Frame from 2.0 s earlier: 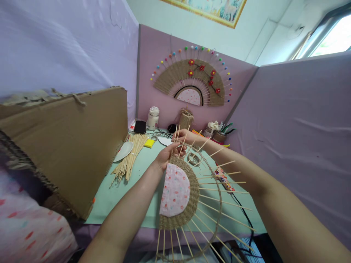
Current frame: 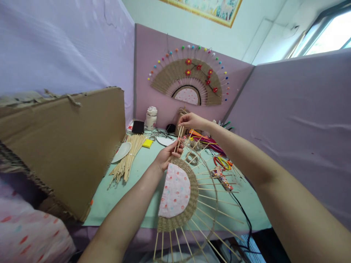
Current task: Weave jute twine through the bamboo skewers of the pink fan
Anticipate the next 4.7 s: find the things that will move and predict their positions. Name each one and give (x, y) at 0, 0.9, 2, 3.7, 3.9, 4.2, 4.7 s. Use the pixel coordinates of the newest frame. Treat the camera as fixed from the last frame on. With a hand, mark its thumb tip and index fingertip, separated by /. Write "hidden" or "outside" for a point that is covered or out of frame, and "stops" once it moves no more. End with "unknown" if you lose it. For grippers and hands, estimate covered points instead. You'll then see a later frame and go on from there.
right hand: (178, 127)/(180, 127) (177, 142)/(177, 142) (184, 134)/(185, 134) (201, 135)/(198, 139) (202, 134)/(199, 139) (202, 136)/(201, 135) (202, 153)/(198, 151)

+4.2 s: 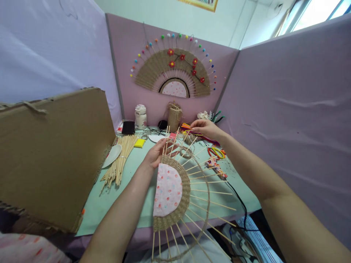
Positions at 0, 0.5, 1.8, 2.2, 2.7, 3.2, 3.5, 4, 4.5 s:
left hand: (167, 139)/(169, 139) (167, 138)/(171, 138) (169, 146)/(176, 139) (170, 145)/(175, 134) (170, 146)/(174, 137) (170, 147)/(175, 138) (165, 147)/(176, 142) (166, 150)/(178, 139) (165, 149)/(177, 139)
right hand: (191, 130)/(190, 129) (192, 147)/(188, 145) (198, 142)/(198, 141) (199, 132)/(198, 133) (201, 130)/(200, 131) (200, 156)/(200, 157) (201, 163)/(199, 162) (199, 161)/(198, 160) (206, 157)/(205, 156)

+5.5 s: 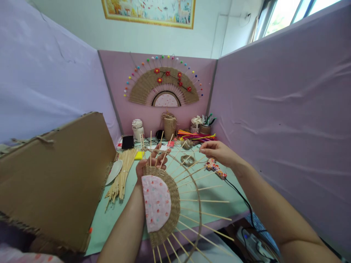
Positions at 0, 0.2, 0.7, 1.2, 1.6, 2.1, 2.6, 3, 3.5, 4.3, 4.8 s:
pink fan with bamboo skewers: (169, 202) (170, 203) (170, 203) (170, 202) (171, 201) (168, 186) (177, 184) (173, 186) (177, 190) stops
jute twine with coiled end: (188, 159) (189, 159) (189, 160) (189, 161) (189, 161) (186, 161) (181, 163) (178, 165) stops
left hand: (148, 160)/(160, 143) (150, 160)/(161, 143) (151, 160)/(162, 144) (152, 160)/(161, 145) (153, 163)/(163, 151) (156, 158)/(155, 158) (165, 162)/(160, 158) (168, 152)/(170, 147) (166, 154)/(170, 151) (170, 156)/(168, 158) (170, 156)/(168, 158)
right hand: (200, 151)/(200, 152) (202, 145)/(203, 146) (205, 148)/(203, 153) (194, 176)/(198, 179) (193, 177)/(193, 180) (185, 163)/(180, 162) (177, 156)/(176, 157) (174, 159)/(174, 160) (177, 156)/(179, 157) (176, 140)/(180, 145) (175, 139)/(178, 144)

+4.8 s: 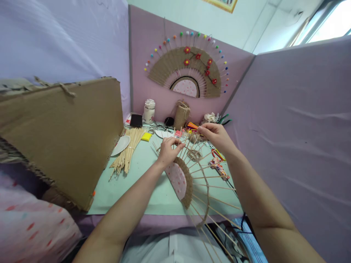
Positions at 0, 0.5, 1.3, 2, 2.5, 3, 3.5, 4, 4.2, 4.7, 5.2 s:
pink fan with bamboo skewers: (185, 179) (184, 178) (183, 179) (181, 175) (181, 174) (181, 174) (177, 165) (179, 165) stops
jute twine with coiled end: (194, 154) (193, 156) (192, 156) (193, 157) (193, 161) (193, 163) (194, 163) (194, 163) (193, 163) (194, 163) (196, 163)
left hand: (184, 144)/(181, 146) (178, 140)/(179, 145) (175, 144)/(181, 144) (183, 144)/(179, 145) (181, 143)/(177, 144) (181, 142)/(177, 143) (174, 135)/(171, 139) (172, 136)/(169, 133) (172, 141)/(173, 131) (182, 146)/(185, 136) (182, 146)/(186, 147)
right hand: (198, 128)/(198, 134) (195, 156)/(193, 159) (193, 159)/(190, 159) (198, 154)/(197, 156) (200, 134)/(202, 139) (204, 137)/(204, 143) (195, 158)/(196, 163) (192, 158)/(188, 155) (190, 159)/(186, 156) (194, 159)/(190, 156) (207, 151)/(206, 154)

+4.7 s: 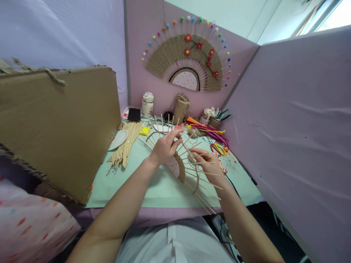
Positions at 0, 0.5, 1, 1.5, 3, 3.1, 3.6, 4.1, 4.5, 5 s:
pink fan with bamboo skewers: (179, 161) (179, 160) (179, 159) (180, 160) (179, 154) (180, 155) (179, 155) (180, 155) (179, 155) (176, 150)
left hand: (181, 140)/(184, 130) (180, 140)/(185, 141) (181, 140)/(185, 141) (181, 143)/(188, 139) (187, 142)/(183, 138) (187, 142)/(183, 137) (187, 141)/(183, 138) (186, 141)/(182, 137) (186, 141)/(183, 133) (186, 156)/(186, 153)
right hand: (193, 154)/(189, 150) (206, 145)/(206, 148) (204, 142)/(202, 144) (200, 158)/(200, 162) (211, 150)/(209, 153) (214, 147)/(211, 150) (206, 159)/(206, 166) (196, 164)/(194, 156) (197, 161)/(192, 156) (194, 162)/(189, 156)

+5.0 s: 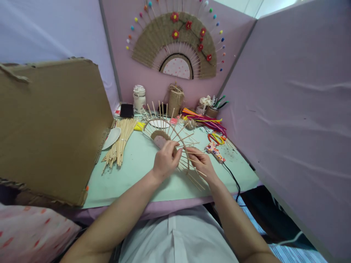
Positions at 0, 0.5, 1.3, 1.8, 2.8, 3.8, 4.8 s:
jute twine with coiled end: (189, 153) (190, 154) (198, 155) (199, 155) (201, 158) stops
left hand: (180, 149)/(179, 146) (183, 149)/(187, 149) (184, 154)/(188, 146) (186, 155)/(191, 148) (187, 157)/(193, 147) (187, 157)/(192, 147) (189, 152)/(192, 143)
right hand: (189, 154)/(184, 149) (190, 156)/(185, 150) (203, 165)/(198, 162) (208, 162)/(204, 162) (201, 165)/(203, 172) (197, 164)/(191, 158) (196, 161)/(196, 162)

